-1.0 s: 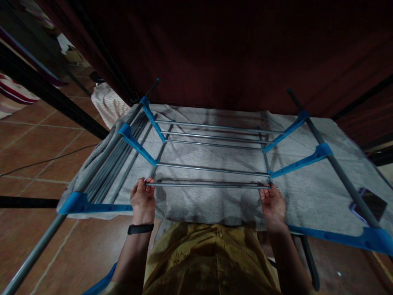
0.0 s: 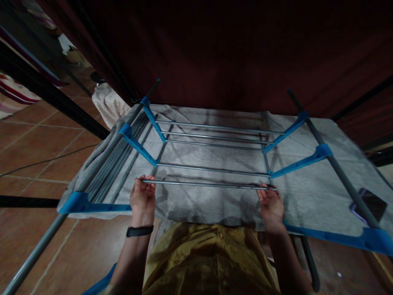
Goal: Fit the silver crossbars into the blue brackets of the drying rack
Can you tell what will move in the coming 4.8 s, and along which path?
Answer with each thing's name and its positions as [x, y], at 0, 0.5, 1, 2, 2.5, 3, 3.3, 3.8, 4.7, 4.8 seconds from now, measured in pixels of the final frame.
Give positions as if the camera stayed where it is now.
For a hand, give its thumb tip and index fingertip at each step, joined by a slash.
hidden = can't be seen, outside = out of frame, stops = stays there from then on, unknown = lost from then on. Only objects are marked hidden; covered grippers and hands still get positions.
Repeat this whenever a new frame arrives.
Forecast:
silver metal crossbar: [209, 185] [207, 184] [207, 184] [206, 181] [190, 179] [144, 181] [129, 173] [120, 163] [110, 114] [108, 101]
left hand: [137, 178]/[145, 177] [143, 179]/[150, 179] [149, 179]/[155, 178] [174, 176]/[172, 175] [190, 180]/[188, 177] [210, 188]/[209, 186] [195, 182]/[193, 178] [201, 184]/[196, 177] [207, 190]/[206, 186] [208, 191]/[208, 187]
right hand: [269, 189]/[274, 188] [257, 187]/[259, 187] [251, 189]/[254, 189] [251, 188]/[255, 191] [247, 189]/[250, 191] [240, 189]/[242, 190] [248, 189]/[251, 189] [234, 195]/[233, 193] [211, 201]/[210, 195] [210, 202]/[209, 196]

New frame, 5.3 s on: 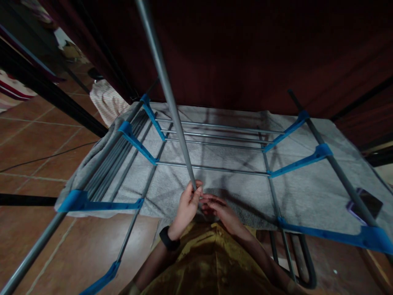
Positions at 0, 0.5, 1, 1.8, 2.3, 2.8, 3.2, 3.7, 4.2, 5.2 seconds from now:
silver metal crossbar: [168, 92] [281, 121] [246, 167] [213, 182] [201, 182] [210, 181] [211, 182] [207, 183] [207, 184] [211, 184]
left hand: [201, 189]/[202, 186] [182, 184]/[184, 185] [169, 188]/[174, 185] [163, 189]/[171, 184] [157, 183]/[160, 179] [154, 179]/[151, 174] [155, 179]/[148, 175] [150, 179]/[144, 176] stops
right hand: [209, 202]/[205, 198] [229, 188]/[227, 185] [246, 182]/[245, 177] [272, 180]/[271, 177] [268, 183]/[271, 181] [277, 184]/[283, 183] [276, 186]/[281, 184] [274, 186]/[277, 185] [273, 187]/[275, 189] [270, 188]/[273, 187]

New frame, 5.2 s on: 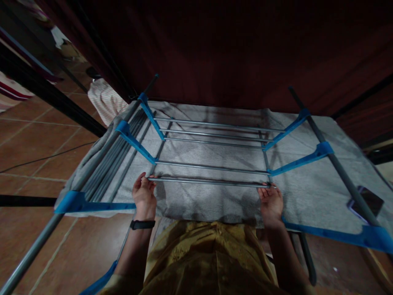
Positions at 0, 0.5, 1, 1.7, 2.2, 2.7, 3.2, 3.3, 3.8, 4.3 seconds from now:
silver metal crossbar: [211, 183] [210, 183] [210, 184] [211, 184] [209, 184] [210, 183] [208, 182] [210, 182] [206, 181] [203, 180]
left hand: [146, 178]/[146, 175] [148, 176]/[146, 177] [149, 174]/[147, 177] [147, 175]/[148, 174] [143, 174]/[145, 174] [141, 172]/[147, 175] [154, 172]/[156, 174] [161, 173]/[160, 175] [180, 177]/[176, 176] [180, 174]/[177, 176]

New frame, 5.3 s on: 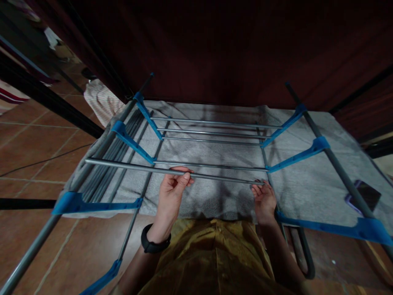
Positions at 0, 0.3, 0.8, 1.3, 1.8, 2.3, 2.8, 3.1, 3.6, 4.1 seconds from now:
silver metal crossbar: [174, 173] [159, 171] [140, 170] [122, 166] [116, 159] [112, 151] [110, 147] [109, 143] [108, 127] [173, 96]
left hand: [191, 175]/[187, 171] [190, 174]/[186, 171] [191, 175]/[186, 172] [191, 176]/[187, 173] [193, 178]/[188, 174] [198, 181]/[194, 178] [201, 184]/[199, 180] [202, 185]/[201, 182] [205, 188]/[206, 185] [209, 193]/[210, 192]
right hand: [263, 185]/[265, 182] [253, 185]/[256, 181] [249, 184]/[250, 181] [240, 185]/[239, 185] [231, 188]/[228, 187] [218, 194]/[217, 189] [216, 194]/[213, 190] [215, 194]/[211, 191] [213, 196]/[209, 193] [208, 201]/[202, 198]

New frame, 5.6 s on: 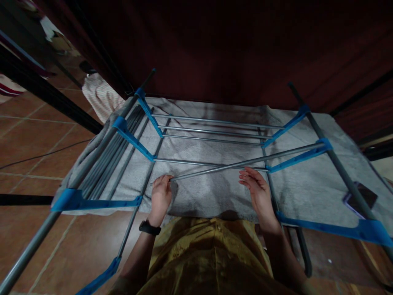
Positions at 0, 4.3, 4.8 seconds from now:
silver metal crossbar: [247, 162] [171, 183] [170, 184]
right hand: [247, 178]/[247, 171] [258, 180]/[259, 181] [258, 180]/[259, 181]

